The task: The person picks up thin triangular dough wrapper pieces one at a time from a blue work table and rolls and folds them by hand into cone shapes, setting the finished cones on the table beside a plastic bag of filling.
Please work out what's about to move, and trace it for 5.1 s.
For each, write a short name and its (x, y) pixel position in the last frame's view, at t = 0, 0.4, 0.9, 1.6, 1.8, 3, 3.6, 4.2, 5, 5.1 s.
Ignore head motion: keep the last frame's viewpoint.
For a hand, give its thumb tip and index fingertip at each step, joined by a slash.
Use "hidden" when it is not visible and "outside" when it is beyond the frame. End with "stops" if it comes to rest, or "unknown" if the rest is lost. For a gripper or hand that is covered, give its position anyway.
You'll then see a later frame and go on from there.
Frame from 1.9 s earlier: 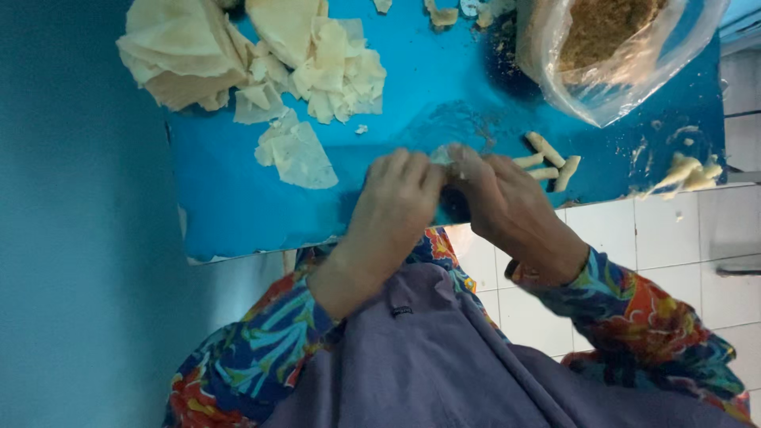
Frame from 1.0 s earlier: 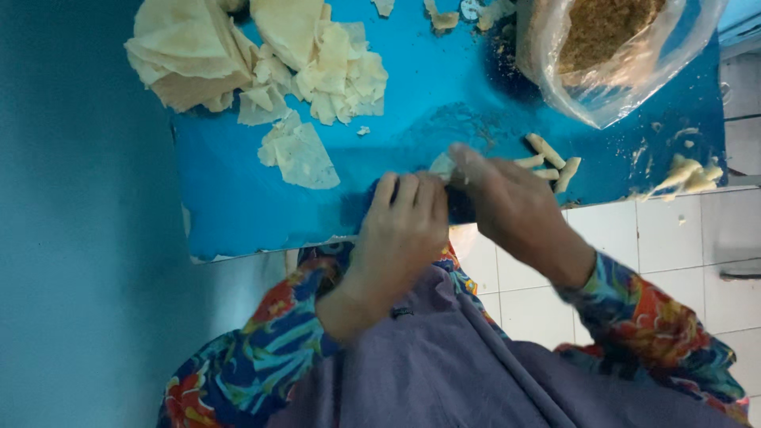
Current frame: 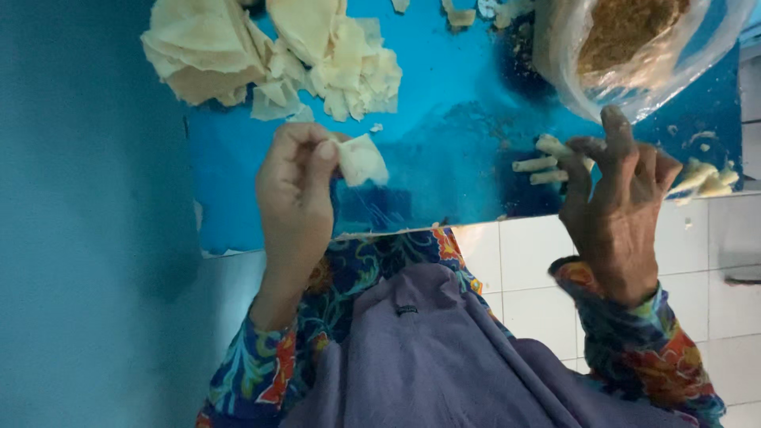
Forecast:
small rolled dough wrapper: (554, 147) hidden hidden (567, 157) stops
thin dough wrapper piece: (360, 160) (427, 175) (425, 157) (439, 193) (447, 186) stops
left hand: (335, 144)/(338, 144) (410, 163)/(431, 154) (443, 179)/(431, 133) (426, 211)/(424, 200) (425, 212)/(428, 199) (418, 194)/(411, 195) (410, 195)/(412, 182) (421, 197)/(422, 195) stops
right hand: (576, 159)/(614, 120) (490, 194)/(545, 113) (503, 168)/(552, 104) (466, 184)/(414, 157) (467, 164)/(427, 133) (616, 116)/(595, 97) (576, 40)/outside (549, 121)/(554, 92) (484, 186)/(486, 156) (482, 184)/(483, 158)

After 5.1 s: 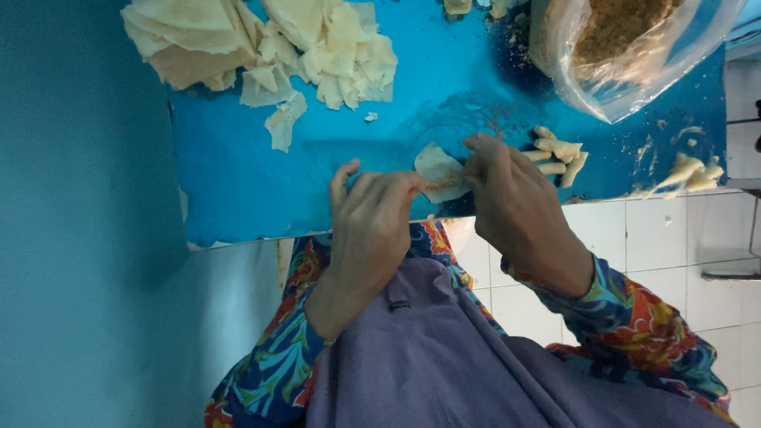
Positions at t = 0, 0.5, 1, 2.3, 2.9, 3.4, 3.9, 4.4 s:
thin dough wrapper piece: (441, 175) (444, 174) (444, 172) (439, 171) (437, 168) (432, 160) stops
left hand: (414, 189)/(419, 185) (409, 202)/(430, 187) (429, 198)/(432, 183) (421, 181)/(428, 180) (423, 177)/(431, 159) (417, 172)/(422, 172) (412, 178)/(416, 174) (412, 175)/(425, 159)
right hand: (475, 178)/(476, 152) (476, 183)/(471, 135) (483, 181)/(468, 130) (458, 194)/(473, 136) (450, 176)/(440, 117) (449, 175)/(441, 127) (445, 182)/(443, 140) (445, 177)/(440, 122)

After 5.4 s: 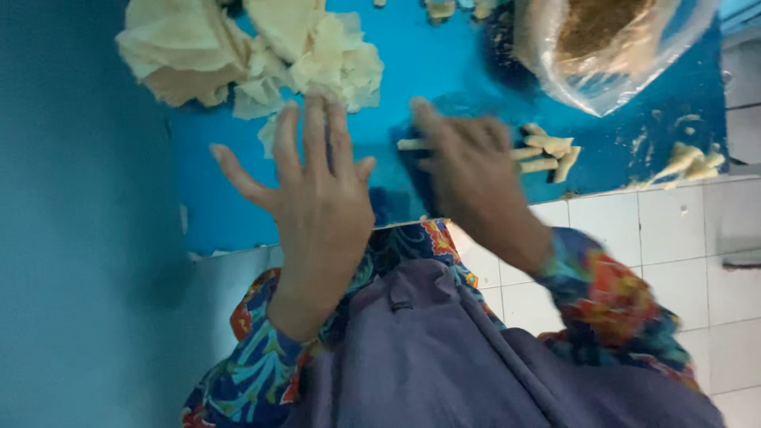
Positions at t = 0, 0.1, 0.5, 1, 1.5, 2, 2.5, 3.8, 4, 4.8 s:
small rolled dough wrapper: (549, 144) (549, 144) (549, 141) (549, 138) (556, 170) (509, 171) (460, 143) (464, 155) (470, 175) hidden
thin dough wrapper piece: (415, 145) (411, 149) (502, 157) (486, 142) (471, 127) (479, 158) (442, 147) (447, 169) (457, 189) hidden
bunch of small dough rolls: (542, 160) (542, 160) (542, 160) (542, 160) (542, 160) (542, 160) (542, 160) (523, 170) (516, 177) (486, 232)
left hand: (371, 156)/(326, 108) (373, 156)/(342, 109) (438, 184)/(437, 143) (480, 162)/(494, 128) (475, 130)/(476, 105) (499, 168)/(504, 153) (478, 155)/(478, 147) (467, 165)/(471, 139) (461, 193)/(466, 150) (281, 304)/(284, 252)
right hand: (429, 160)/(426, 106) (422, 160)/(423, 112) (545, 161)/(545, 126) (558, 147)/(590, 103) (581, 166)/(561, 130) (535, 188)/(565, 124) (579, 152)/(596, 114) (520, 177)/(528, 133) (518, 186)/(508, 144) (467, 229)/(480, 207)

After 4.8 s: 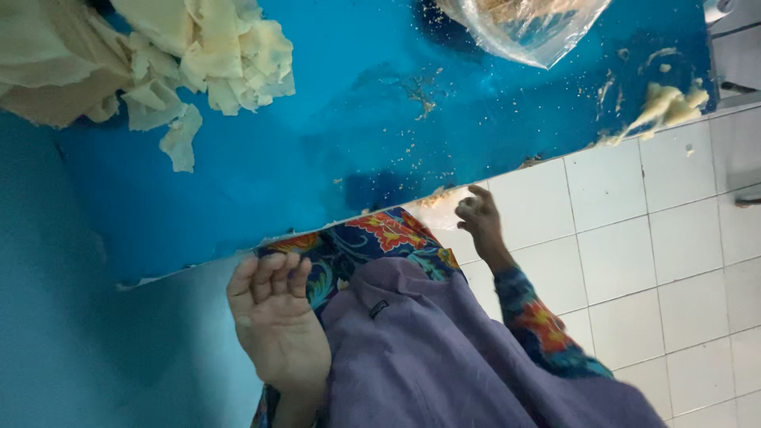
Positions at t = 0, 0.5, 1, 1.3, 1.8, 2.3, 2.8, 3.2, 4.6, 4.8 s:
small stack of triangular wrappers: (160, 20) (160, 20) (160, 20) (160, 20) outside outside outside (292, 152) (409, 110) (390, 124)
large stack of triangular wrappers: (53, 57) (53, 57) (70, 47) (96, 29) (78, 27) (45, 54) stops
left hand: (244, 317)/(247, 259) (228, 294)/(215, 269) (37, 108)/(6, 70) (125, 46)/(50, 9) (142, 53)/(75, 13) (268, 1)/outside outside (192, 116)/(227, 15) (252, 149)/(275, 95) (281, 144)/(297, 116)
right hand: (454, 203)/(467, 178) (479, 196)/(495, 174) (472, 241)/(485, 218) (370, 138)/(381, 73) (248, 45)/outside outside outside (325, 131)/(299, 28) (447, 69)/outside (433, 61)/outside

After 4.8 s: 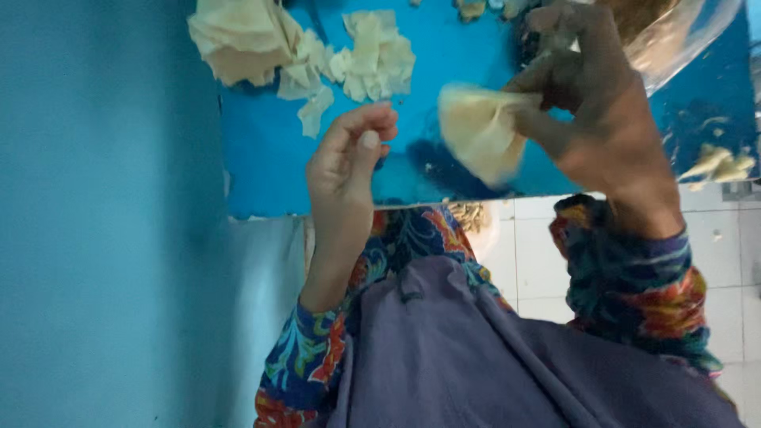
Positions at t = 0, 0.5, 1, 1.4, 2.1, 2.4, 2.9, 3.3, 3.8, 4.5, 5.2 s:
small stack of triangular wrappers: (483, 131) (434, 182) (429, 153) (379, 151) (316, 147) stops
thin triangular dough wrapper: hidden hidden hidden (507, 154) (456, 160) (460, 162) (470, 175) (466, 172) (448, 200) (453, 191) (453, 211)
left hand: (375, 136)/(388, 118) (359, 149)/(424, 121) (407, 164)/(418, 134) (345, 156)/(351, 130) (441, 184)/(438, 152) (468, 167)/(454, 163) (464, 165)/(467, 151) (449, 201)/(462, 186) (431, 233)/(444, 216) (431, 223)/(445, 209) (435, 243)/(443, 233)
right hand: (519, 91)/(561, 13) (462, 160)/(461, 61) (437, 178)/(487, 96) (519, 152)/(565, 84) (489, 186)/(505, 124) (477, 199)/(513, 111) (492, 181)/(517, 106) (541, 155)/(530, 96) (459, 230)/(437, 163) (485, 209)/(481, 152) (465, 179)/(424, 160)

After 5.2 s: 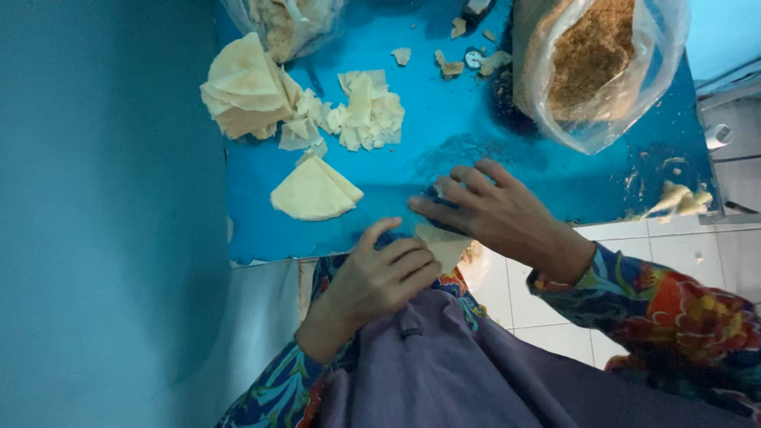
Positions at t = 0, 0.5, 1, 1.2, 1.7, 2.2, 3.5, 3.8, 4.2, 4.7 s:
thin triangular dough wrapper: (444, 246) (479, 192) (457, 205) (452, 208) (454, 206) (454, 204) (444, 203) (444, 203) (451, 204) (453, 203)
left hand: (428, 276)/(435, 266) (466, 180)/(467, 171) (437, 229)/(442, 221) (426, 237)/(435, 224) (428, 240)/(440, 227) (427, 238)/(438, 226) (428, 228)/(428, 225) (427, 232)/(430, 224) (430, 234)/(429, 225) (433, 239)/(438, 221)
right hand: (454, 213)/(414, 197) (457, 230)/(489, 142) (526, 190)/(482, 170) (488, 202)/(450, 188) (474, 195)/(445, 166) (473, 204)/(443, 174) (583, 87)/(611, 50) (449, 222)/(451, 200) (487, 217)/(486, 186) (487, 211)/(488, 161)

